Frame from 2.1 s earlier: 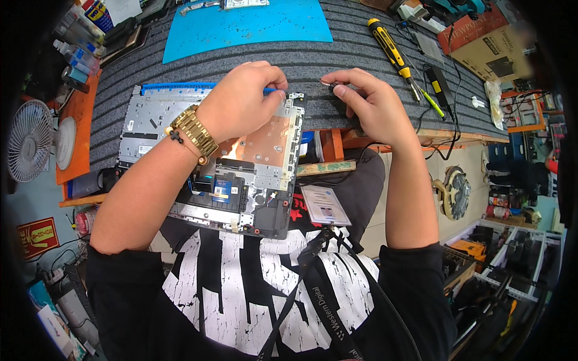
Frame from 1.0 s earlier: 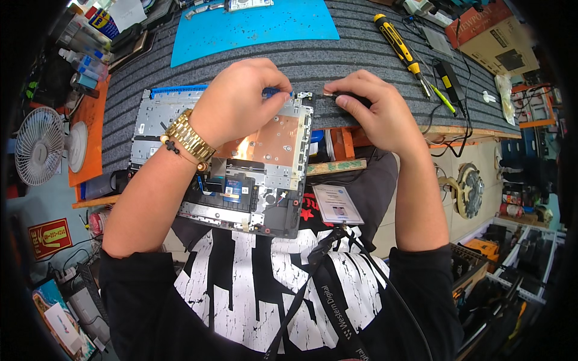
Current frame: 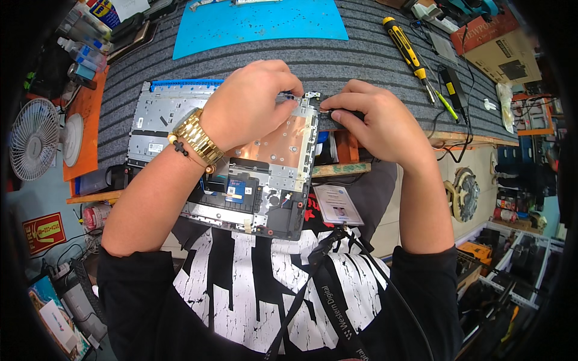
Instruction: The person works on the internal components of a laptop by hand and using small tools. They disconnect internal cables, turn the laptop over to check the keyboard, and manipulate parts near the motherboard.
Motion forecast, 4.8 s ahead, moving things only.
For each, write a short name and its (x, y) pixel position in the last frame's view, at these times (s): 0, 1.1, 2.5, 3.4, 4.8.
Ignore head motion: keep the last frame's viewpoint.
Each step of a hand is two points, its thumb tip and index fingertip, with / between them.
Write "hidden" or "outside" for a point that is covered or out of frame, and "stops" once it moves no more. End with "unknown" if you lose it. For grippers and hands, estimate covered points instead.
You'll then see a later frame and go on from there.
blue and black utility knife: (355, 115) (347, 116) (359, 50) (377, 52) (376, 57)
left hand: (290, 102)/(292, 92) (294, 103)/(292, 92) (258, 69)/(255, 69) (254, 80)/(259, 70) (287, 82)/(296, 71)
right hand: (337, 115)/(329, 106) (336, 119)/(322, 107) (313, 18)/(311, 19) (358, 11)/(361, 5) (364, 14)/(360, 5)

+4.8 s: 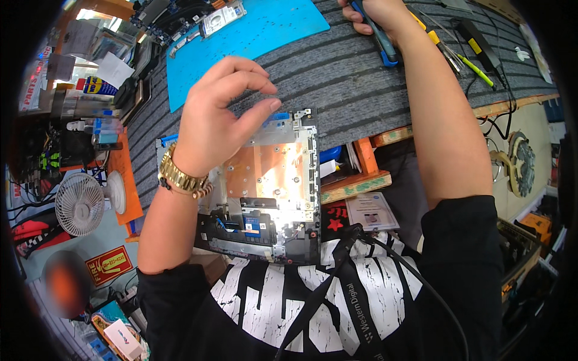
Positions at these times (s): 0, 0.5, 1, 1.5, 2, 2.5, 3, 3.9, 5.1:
left hand: (272, 107)/(273, 94) (287, 136)/(300, 127) (282, 144)/(302, 128) (280, 119)/(285, 106) (233, 32)/(226, 31) (228, 33)/(226, 28) (171, 53)/(172, 48) (154, 208)/(158, 209) (242, 142)/(252, 127)

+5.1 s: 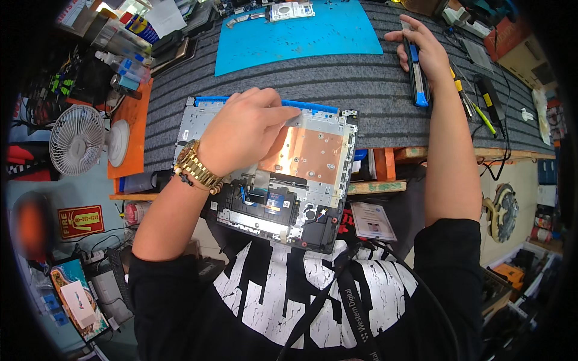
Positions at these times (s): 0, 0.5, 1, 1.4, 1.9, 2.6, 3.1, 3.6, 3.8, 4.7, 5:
laptop top case with metal keyboard backplate: (266, 169) (266, 169) (266, 169) (266, 169) (266, 169) (266, 169) (266, 169) (258, 166) (256, 167) (223, 135) (209, 113)
left hand: (280, 125)/(294, 114) (291, 114)/(291, 111) (292, 116)/(291, 110) (288, 95)/(287, 89) (288, 35)/(283, 34) (252, 18)/(245, 23) (141, 147)/(156, 161) (216, 213)/(240, 220) (216, 211)/(237, 204) (162, 179)/(188, 158) (125, 123)/(152, 108)
right hand: (405, 29)/(401, 15) (405, 29)/(400, 15) (406, 31)/(402, 18) (405, 30)/(400, 18) (405, 29)/(400, 17) (407, 28)/(401, 17) (410, 29)/(402, 16) (416, 30)/(407, 18) (416, 29)/(409, 18) (411, 31)/(405, 20) (409, 30)/(403, 19)

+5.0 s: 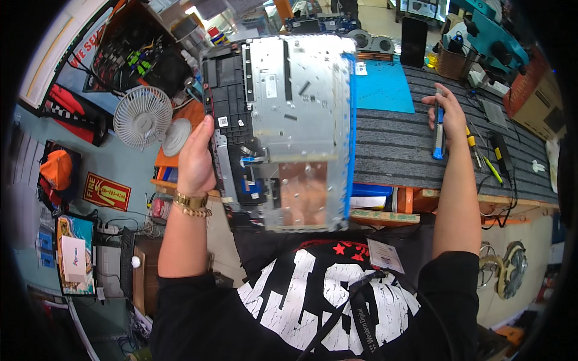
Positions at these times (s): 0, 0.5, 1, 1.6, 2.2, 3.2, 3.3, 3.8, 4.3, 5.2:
laptop top case with metal keyboard backplate: (278, 134) (312, 156) (322, 160) (326, 162) stops
blue and black utility knife: (439, 128) (438, 125) (440, 123) (434, 124) (426, 177) (422, 167) (420, 166) (420, 167) (418, 168) (423, 163)
left hand: (207, 118)/(232, 115) (295, 92)/(298, 106) (339, 114)/(313, 111) (367, 139)/(357, 115) (371, 168)/(371, 130) (381, 179)/(369, 118) (379, 181)/(370, 117) (379, 180)/(371, 122) (377, 184)/(372, 123) (382, 181)/(372, 115)
right hand: (437, 94)/(435, 83) (439, 94)/(434, 87) (447, 91)/(423, 97) (434, 91)/(429, 94) (418, 178)/(412, 162) (418, 180)/(405, 165) (417, 180)/(405, 164) (416, 180)/(405, 165) (414, 180)/(404, 165) (417, 177)/(409, 166)

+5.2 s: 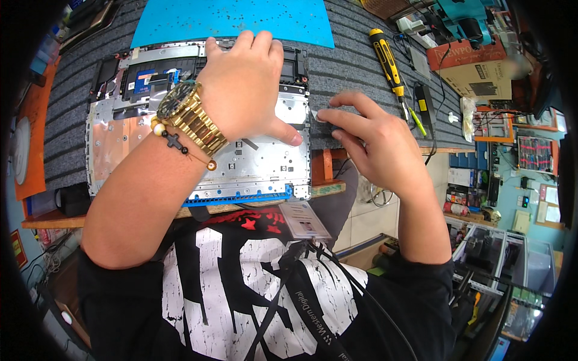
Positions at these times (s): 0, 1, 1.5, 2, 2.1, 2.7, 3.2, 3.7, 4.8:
blue and black utility knife: (348, 117) (345, 124) (347, 127) (347, 129) (348, 129) (342, 129) (345, 156) (340, 160) (346, 155)
left hand: (284, 136)/(271, 45) (279, 141)/(270, 46) (273, 144)/(270, 50) (281, 140)/(270, 51) (284, 137)/(269, 54) (285, 138)/(272, 49) (281, 138)/(273, 43) stops
right hand: (340, 135)/(327, 119) (340, 141)/(322, 126) (336, 144)/(317, 128) (331, 129)/(317, 116) (333, 128)/(319, 115) (340, 134)/(324, 110) (333, 158)/(322, 140) (326, 158)/(317, 139) (330, 150)/(319, 137)

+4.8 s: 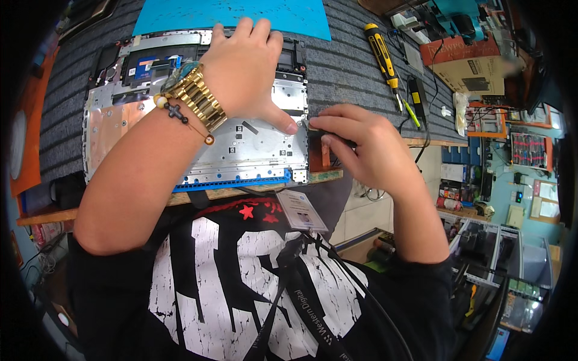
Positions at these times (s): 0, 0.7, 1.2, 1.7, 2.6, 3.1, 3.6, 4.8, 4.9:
blue and black utility knife: (344, 142) (338, 152) (336, 153) (342, 147) (366, 123) (382, 109) (405, 101) (400, 112) (391, 117)
right hand: (328, 138)/(317, 125) (325, 148)/(317, 129) (321, 144)/(314, 127) (326, 144)/(318, 129) (340, 137)/(324, 124) (384, 95)/(373, 80) (428, 77)/(406, 92) (422, 89)/(402, 84) (402, 98)/(392, 83)

